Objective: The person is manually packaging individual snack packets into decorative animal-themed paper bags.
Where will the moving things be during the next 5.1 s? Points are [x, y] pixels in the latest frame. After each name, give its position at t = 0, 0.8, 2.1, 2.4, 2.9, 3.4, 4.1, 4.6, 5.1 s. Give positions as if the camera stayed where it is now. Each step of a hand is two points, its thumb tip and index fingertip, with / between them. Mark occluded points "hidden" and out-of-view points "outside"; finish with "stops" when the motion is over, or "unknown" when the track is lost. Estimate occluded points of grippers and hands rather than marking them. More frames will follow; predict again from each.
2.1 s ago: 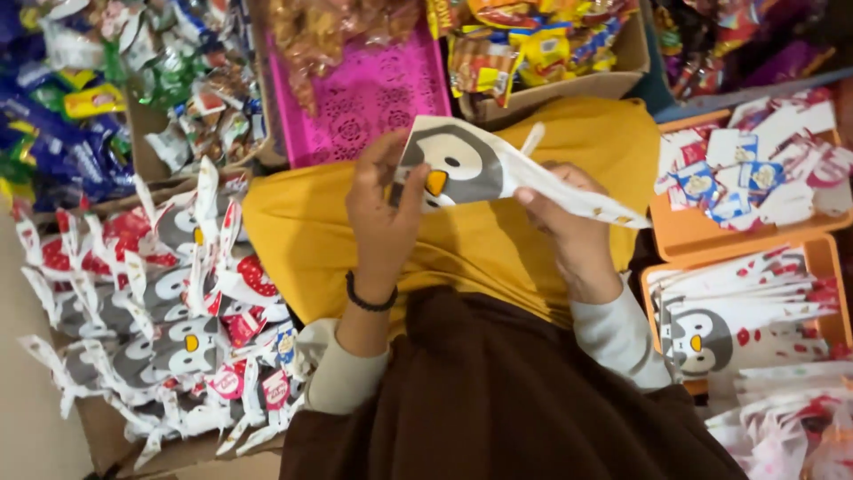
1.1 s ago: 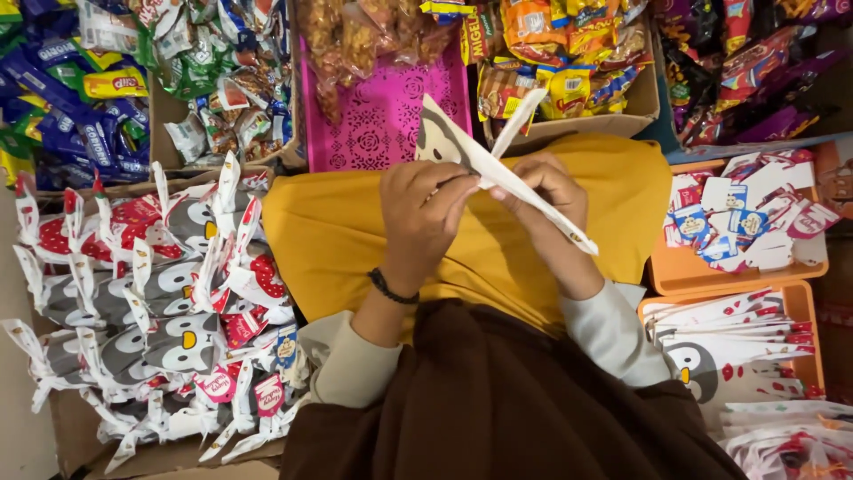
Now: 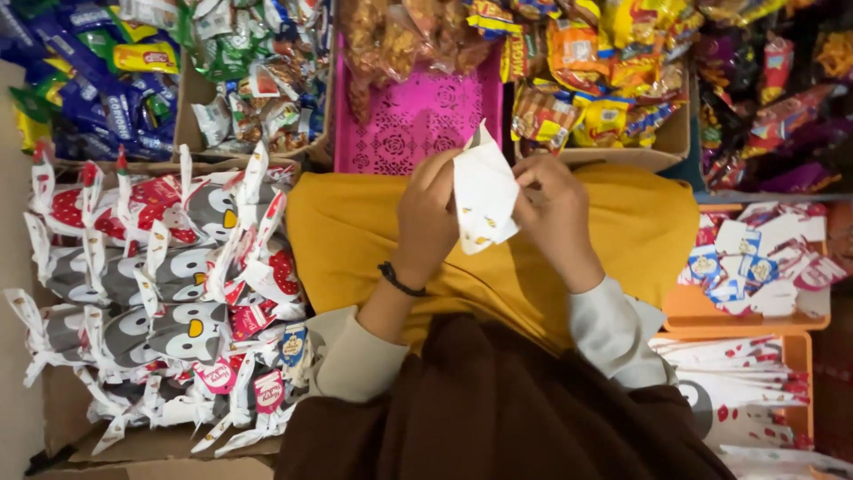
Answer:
penguin-print gift bag: [482, 187] [336, 154] [379, 162] [385, 159] [390, 170] [382, 177] [417, 186] [415, 111] [416, 105]
brown snack in clear wrapper: hidden [408, 41] [423, 175] [395, 194] [394, 209] [389, 179] [402, 151] [411, 134] [406, 125]
left hand: [464, 184]/[474, 171] [329, 161]/[323, 121] [378, 197]/[377, 125] [378, 208]/[388, 139] [384, 215]/[398, 137] [409, 200]/[373, 138] [407, 181]/[420, 171] [289, 95]/[277, 95] [277, 107]/[276, 115]
right hand: [505, 182]/[517, 186] [404, 53]/[406, 11] [422, 196]/[414, 166] [420, 199]/[405, 178] [423, 200]/[398, 201] [455, 193]/[413, 178] [427, 152]/[422, 152] [433, 73]/[438, 111] [442, 70]/[441, 102]

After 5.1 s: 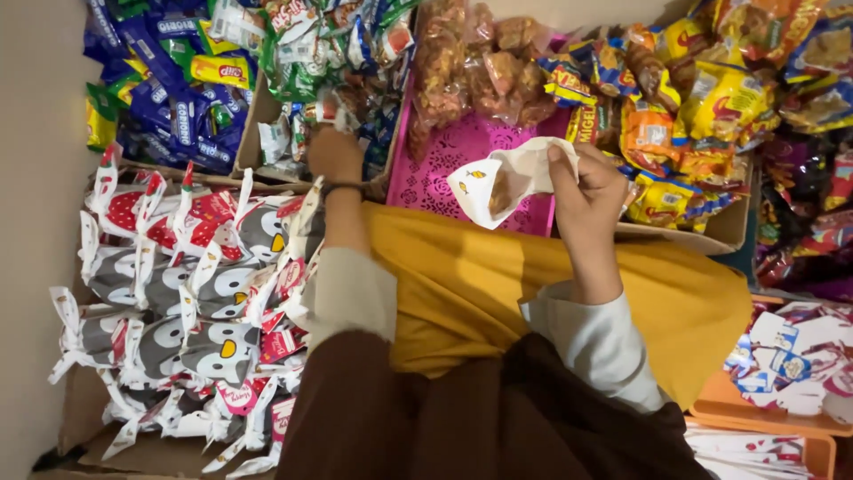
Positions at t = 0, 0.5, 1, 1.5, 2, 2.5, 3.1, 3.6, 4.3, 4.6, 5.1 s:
penguin-print gift bag: [517, 177] [550, 191] [559, 222] [534, 221] [508, 237] [503, 228] [496, 183] [475, 179] [524, 287] [571, 314] [629, 344]
green and white snack packet: [331, 112] [491, 209] [532, 244] [488, 247] [496, 231] [484, 234] [477, 191] [456, 187] [512, 288] [561, 314] [608, 331]
blue snack packet: hidden hidden hidden hidden hidden hidden hidden [193, 120] [409, 289] [516, 347] [587, 357]
left hand: [341, 132]/[338, 139] [472, 237]/[458, 208] [519, 268]/[513, 233] [505, 255]/[495, 235] [522, 279]/[508, 244] [312, 209]/[284, 183] [232, 121]/[206, 116] [215, 128]/[212, 133] [377, 305]/[373, 290] [500, 353]/[528, 365] [571, 360]/[602, 376]
right hand: [552, 150]/[544, 179] [581, 173]/[562, 198] [562, 227]/[548, 249] [518, 263]/[511, 279] [539, 235]/[526, 256] [560, 210]/[550, 210] [545, 160]/[538, 158] [523, 152]/[515, 154] [573, 248]/[566, 269] [608, 287]/[596, 308] [647, 325]/[629, 348]

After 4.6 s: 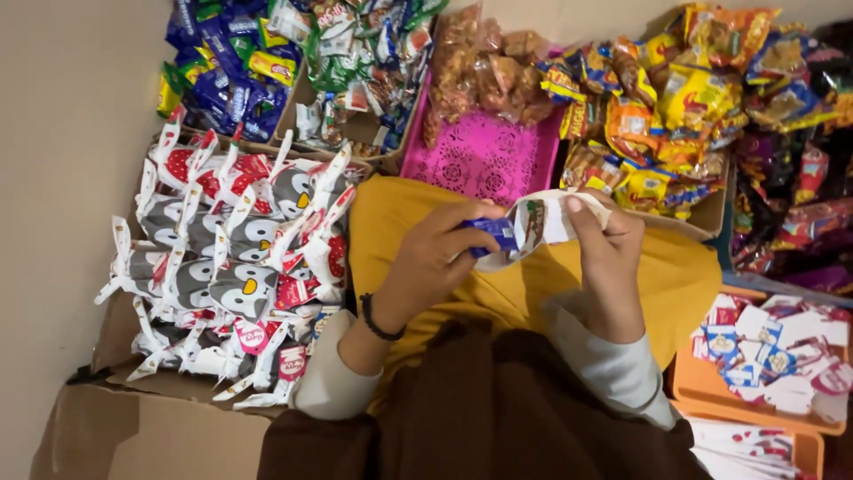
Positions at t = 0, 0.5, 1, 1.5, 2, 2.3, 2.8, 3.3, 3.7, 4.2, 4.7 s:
penguin-print gift bag: [540, 223] [587, 247] [620, 248] [641, 252] [623, 288] [626, 269] [629, 262] [622, 275] [632, 291] [634, 285] [696, 312]
green and white snack packet: [532, 223] [569, 237] [613, 243] [644, 250] [640, 258] [637, 262] hidden hidden hidden hidden hidden
blue snack packet: [490, 235] [550, 253] [585, 246] hidden hidden hidden hidden hidden hidden hidden hidden
left hand: [478, 243]/[499, 246] [538, 258]/[561, 266] [611, 278]/[611, 257] [571, 256]/[551, 232] [582, 316]/[567, 241] [617, 334]/[603, 277] [604, 280]/[600, 257] [602, 283]/[609, 251] [603, 297]/[630, 264] [628, 280]/[613, 281] [730, 289]/[729, 298]
right hand: [569, 197]/[560, 217] [601, 229]/[588, 252] [653, 239]/[634, 267] [708, 242]/[687, 265] [658, 244]/[652, 237] [683, 249]/[677, 236] [621, 251]/[663, 225] [640, 250]/[641, 256] [669, 260]/[697, 260] [716, 284]/[760, 270] [723, 320]/[734, 303]

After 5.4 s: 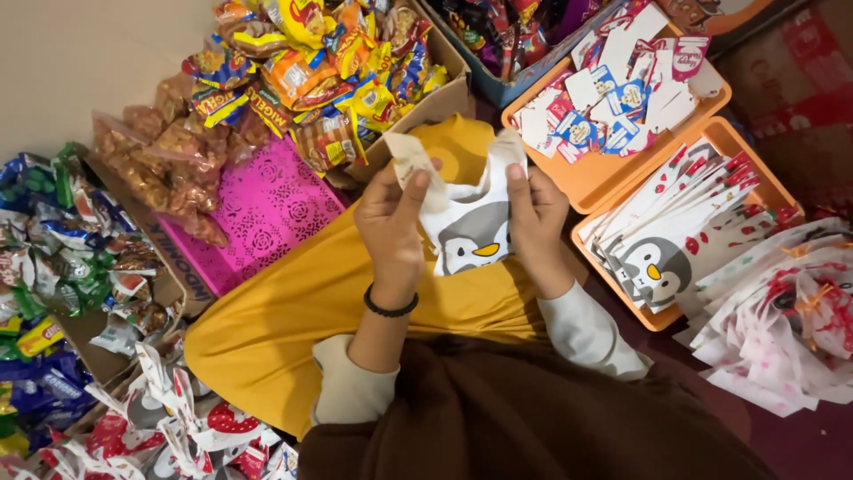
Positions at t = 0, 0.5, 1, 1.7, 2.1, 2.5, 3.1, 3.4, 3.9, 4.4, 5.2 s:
penguin-print gift bag: [472, 233] [478, 232] [486, 230] [484, 228] [487, 241] [485, 246] [467, 238] [451, 241] [389, 250] [351, 265] [314, 265]
blue gift tag with red loop: hidden hidden [597, 135] [617, 138] [612, 126] [528, 136] [515, 160] [460, 174] [407, 197] [362, 206] [310, 204]
left hand: [430, 174]/[418, 159] [438, 180]/[451, 166] [440, 174]/[455, 164] [445, 179]/[461, 170] [469, 197]/[481, 194] [464, 202]/[479, 200] [424, 207]/[444, 193] [406, 214]/[426, 198] [342, 232]/[361, 212] [300, 250]/[320, 226] [246, 258]/[263, 234]
right hand: [524, 168]/[506, 190] [531, 154]/[508, 174] [574, 138]/[579, 134] [650, 120]/[634, 129] [611, 140]/[610, 103] [578, 170]/[575, 149] [532, 232]/[538, 212] [516, 207]/[527, 137] [530, 153]/[524, 150] [471, 172]/[472, 112] [521, 118]/[515, 116]

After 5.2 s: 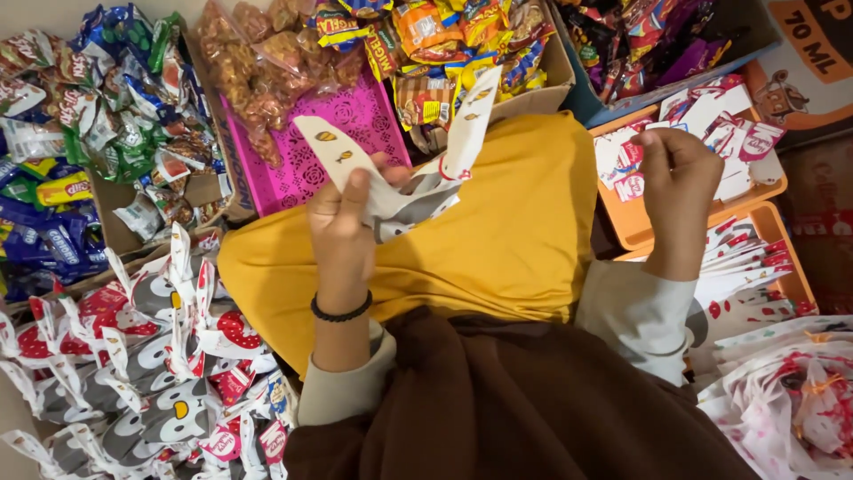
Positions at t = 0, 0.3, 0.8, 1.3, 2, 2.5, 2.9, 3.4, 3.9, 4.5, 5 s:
penguin-print gift bag: [416, 205] [419, 202] [463, 219] [487, 211] [480, 210] [490, 193] [480, 191] [485, 180] [456, 213] [398, 198] [218, 390]
blue gift tag with red loop: [437, 147] [441, 145] hidden hidden hidden [533, 136] [523, 123] [496, 109] [519, 170] [474, 149] [351, 317]
left hand: [361, 175]/[378, 159] [366, 173]/[383, 156] [436, 179]/[455, 170] [491, 206]/[481, 240] [470, 191]/[482, 172] [457, 168]/[466, 162] [404, 163]/[418, 163] [457, 198]/[394, 132] [469, 257]/[437, 161] [406, 244]/[331, 168] [206, 412]/[132, 441]
right hand: [645, 142]/[637, 138] [591, 157]/[646, 95] [526, 151]/[552, 149] [493, 188]/[491, 148] [508, 201]/[492, 196] [555, 190]/[535, 184] [614, 196]/[596, 194] [510, 210]/[523, 169] [507, 200]/[515, 134] [489, 206]/[480, 170] [517, 167]/[509, 157]

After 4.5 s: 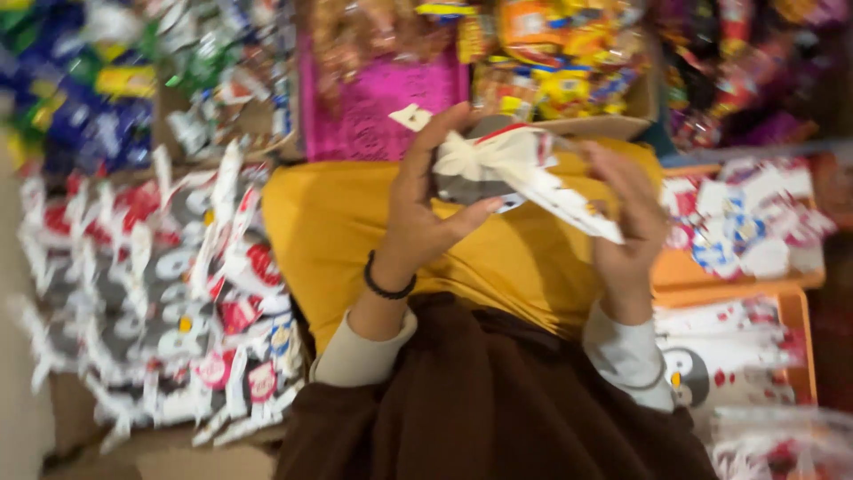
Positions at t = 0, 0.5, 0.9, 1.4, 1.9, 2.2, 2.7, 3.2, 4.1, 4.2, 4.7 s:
penguin-print gift bag: [480, 167] [237, 305] [220, 331] [255, 331] stops
blue gift tag with red loop: [557, 144] [372, 279] [287, 341] stops
penguin-print gift bag: [694, 376] [694, 376] [694, 376] [694, 376] [694, 376] [694, 376] [707, 371] [784, 263] [435, 183] [429, 184] [385, 181]
left hand: [505, 205]/[460, 107] [238, 315]/[163, 321] [185, 333]/[137, 363] [260, 264]/[199, 266] [360, 183]/[340, 173] [382, 176]/[362, 172] [381, 170]/[362, 167] [447, 183]/[441, 163] [446, 198]/[431, 165] [433, 195]/[420, 152] [353, 179]/[356, 140]
right hand: [586, 194]/[588, 158] [589, 175]/[585, 164] [559, 175]/[548, 161] [560, 190]/[561, 180] [681, 250]/[696, 237] [744, 337]/[757, 336] [738, 355]/[740, 363] [756, 294]/[769, 293] [471, 232]/[461, 225] [470, 217]/[460, 208] [453, 85]/[452, 49]

